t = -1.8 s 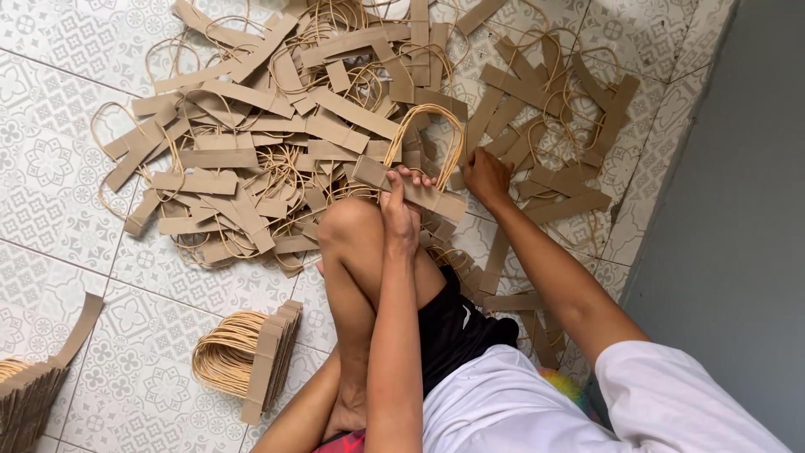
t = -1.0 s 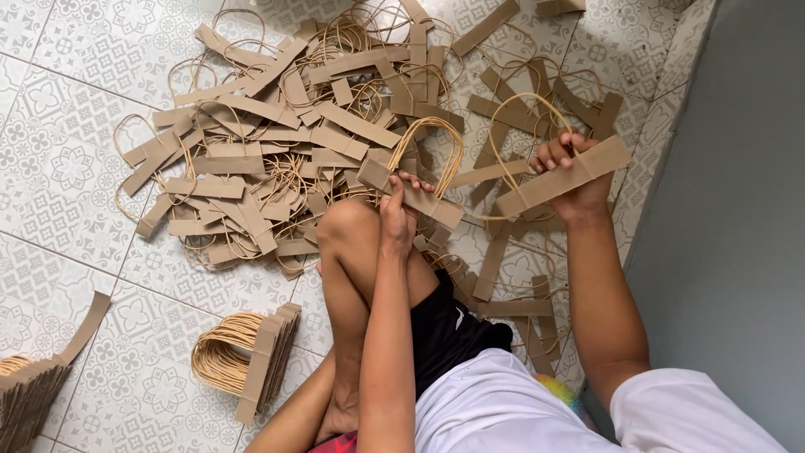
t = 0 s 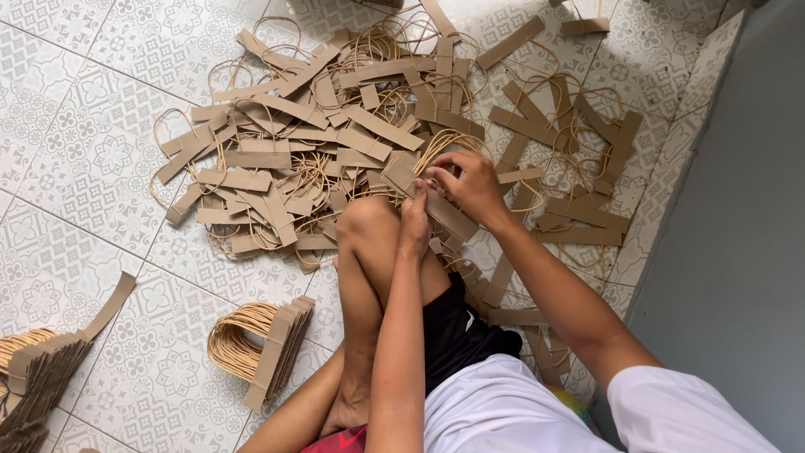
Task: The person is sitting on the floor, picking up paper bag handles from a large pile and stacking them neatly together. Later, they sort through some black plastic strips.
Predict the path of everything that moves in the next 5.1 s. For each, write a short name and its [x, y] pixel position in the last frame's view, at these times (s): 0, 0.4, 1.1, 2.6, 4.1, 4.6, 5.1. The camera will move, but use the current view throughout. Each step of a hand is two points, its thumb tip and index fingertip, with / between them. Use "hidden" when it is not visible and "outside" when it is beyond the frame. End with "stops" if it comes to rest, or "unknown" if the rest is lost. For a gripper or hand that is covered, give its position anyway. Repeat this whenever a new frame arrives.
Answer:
stack of brown paper bag handles: [435, 186] [444, 205] [443, 210] [414, 190] [431, 197] [427, 216] [429, 212]
brown paper bag handle: [521, 182] [521, 182] [521, 182] [521, 182] [478, 174] [442, 202] hidden
left hand: [416, 181]/[433, 186] [418, 180]/[440, 195] [400, 180]/[439, 198] [358, 185]/[396, 187] [382, 194]/[421, 195] [374, 200]/[429, 194] [361, 222]/[421, 204]
right hand: [429, 172]/[433, 165] [469, 172]/[459, 165] [443, 179]/[439, 141] [515, 239]/[510, 208] [563, 129]/[549, 136] [512, 157]/[497, 163] [486, 175]/[478, 169]

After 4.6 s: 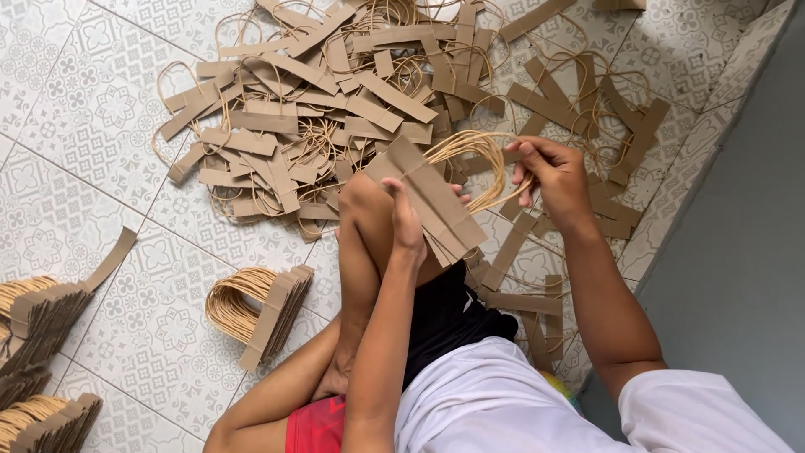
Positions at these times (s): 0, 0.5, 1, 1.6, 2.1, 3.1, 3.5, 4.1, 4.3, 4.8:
stack of brown paper bag handles: [434, 199] [437, 195] [467, 225] [461, 222] [434, 217] [438, 229] [427, 218] [447, 226] [457, 232] [450, 226]
left hand: [381, 178]/[439, 176] [366, 200]/[429, 187] [398, 226]/[474, 226] [401, 203]/[464, 223] [359, 190]/[420, 215] [384, 208]/[418, 234] [355, 203]/[400, 220] [388, 204]/[424, 229] [417, 211]/[441, 236] [392, 209]/[428, 233]
right hand: [527, 143]/[511, 148] [498, 160]/[490, 153] [485, 163]/[487, 169] [474, 170]/[484, 174] [492, 167]/[498, 185] [464, 170]/[483, 193] [515, 128]/[496, 184] [493, 161]/[491, 192] [465, 204]/[490, 215] [509, 166]/[501, 202]

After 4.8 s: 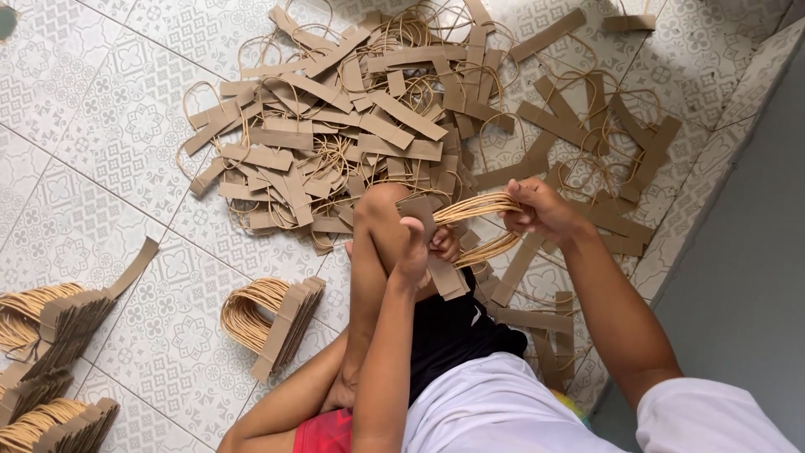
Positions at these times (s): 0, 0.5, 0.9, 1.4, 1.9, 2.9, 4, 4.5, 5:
stack of brown paper bag handles: [453, 237] [428, 207] [429, 206] [445, 168] [449, 169] [408, 248] [384, 343] [379, 372] [343, 330]
brown paper bag handle: [508, 169] [508, 169] [508, 169] [508, 169] [508, 157] [438, 232] hidden hidden hidden
left hand: [396, 219]/[431, 243] [370, 239]/[423, 218] [394, 221]/[422, 214] [409, 171]/[433, 179] [417, 173]/[436, 180] [396, 280]/[405, 263] [329, 356]/[383, 345] [338, 354]/[384, 346] [285, 335]/[328, 340]
right hand: [511, 178]/[503, 214] [462, 245]/[454, 226] [462, 237]/[457, 227] [497, 156]/[483, 174] [523, 137]/[519, 133] [489, 184]/[499, 142] [376, 305]/[366, 297] [341, 367]/[312, 352] [327, 183]/[320, 178]

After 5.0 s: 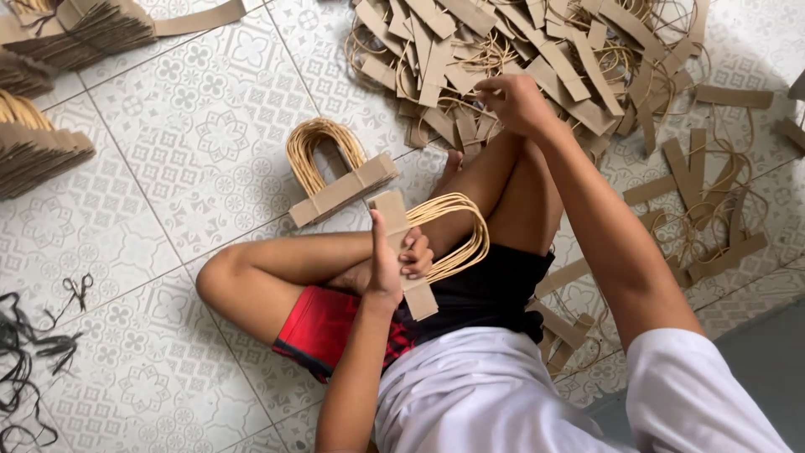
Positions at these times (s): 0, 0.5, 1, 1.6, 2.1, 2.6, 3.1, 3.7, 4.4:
stack of brown paper bag handles: [425, 248] [414, 212] [404, 207] [376, 224] [394, 247] [420, 266] [429, 263] [428, 254] [426, 234]
small bunch of paper bag handles: hidden [437, 74] [463, 26] [449, 237] [417, 252] [429, 262] [427, 263] [430, 261] hidden
brown paper bag handle: hidden hidden hidden hidden hidden [496, 123] [403, 128] [456, 65] [456, 65]
left hand: [366, 213]/[402, 246] [356, 180]/[389, 211] [344, 187]/[386, 206] [363, 225]/[399, 208] [421, 244]/[421, 256] [408, 267]/[434, 248] [385, 226]/[434, 248] [415, 251]/[437, 243] [429, 262]/[434, 264]
right hand: [482, 98]/[477, 88] [473, 63]/[465, 58] [491, 55]/[482, 49] [500, 195]/[505, 207] [479, 268]/[432, 227] [514, 104]/[505, 120] [481, 126]/[471, 114] [420, 235]/[416, 157] [375, 283]/[350, 259]

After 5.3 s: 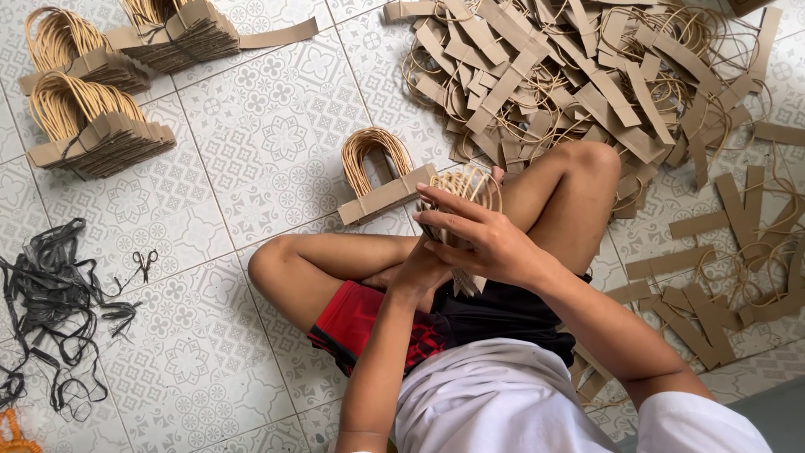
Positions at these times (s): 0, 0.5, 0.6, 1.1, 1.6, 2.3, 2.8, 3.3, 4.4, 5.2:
stack of brown paper bag handles: [459, 226] [464, 251] [458, 264] [467, 273] [454, 248] [430, 229] [429, 219] [413, 210] [433, 287] [409, 277]
brown paper bag handle: [507, 88] [507, 88] [507, 88] [507, 88] [507, 88] [507, 88] [518, 111] [546, 194] [517, 334] [537, 389]
left hand: [446, 268]/[451, 274] [443, 267]/[448, 274] [441, 271]/[446, 278] [417, 260]/[459, 268] [413, 231]/[438, 238] [397, 204]/[408, 221] [396, 197]/[407, 213] [412, 198]/[406, 210] [422, 281]/[430, 265] [376, 284]/[396, 272]
right hand: [430, 246]/[415, 217] [435, 286]/[413, 213] [453, 283]/[416, 206] [439, 232]/[425, 217] [467, 210]/[474, 207] [508, 144]/[516, 126] [519, 87]/[521, 91] [525, 130]/[516, 129] [463, 283]/[449, 273] [459, 343]/[451, 342]

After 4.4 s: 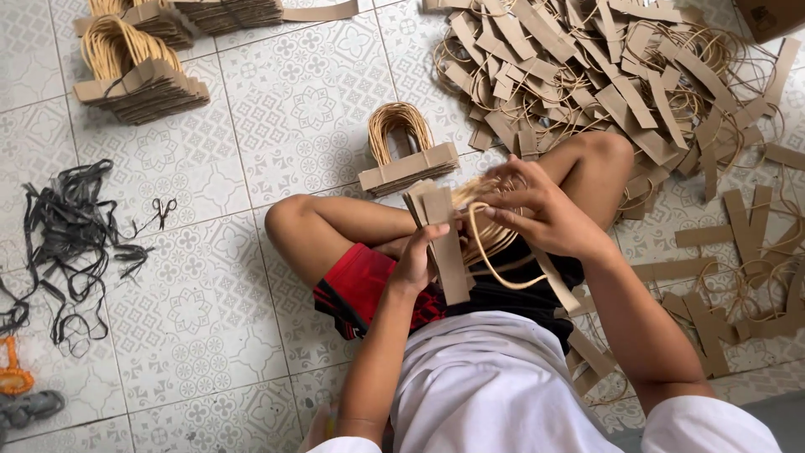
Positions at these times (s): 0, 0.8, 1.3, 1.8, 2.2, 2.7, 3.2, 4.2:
stack of brown paper bag handles: [453, 237] [433, 221] [441, 225] [448, 241] [463, 254] [464, 243] [460, 211] [461, 204]
brown paper bag handle: [535, 262] [552, 303] [450, 239] hidden hidden hidden hidden hidden
left hand: [444, 228]/[452, 217] [401, 222]/[420, 218] [400, 258]/[432, 224] [431, 234]/[437, 242] [458, 246]/[463, 247] [452, 217]/[453, 240] [447, 189]/[450, 202] [447, 186]/[451, 198]
right hand: [487, 214]/[474, 204] [481, 261]/[473, 261] [484, 217]/[476, 208] [475, 229]/[512, 170] [500, 219]/[486, 204] [487, 217]/[487, 196] [552, 119]/[550, 105] [511, 127]/[522, 119]

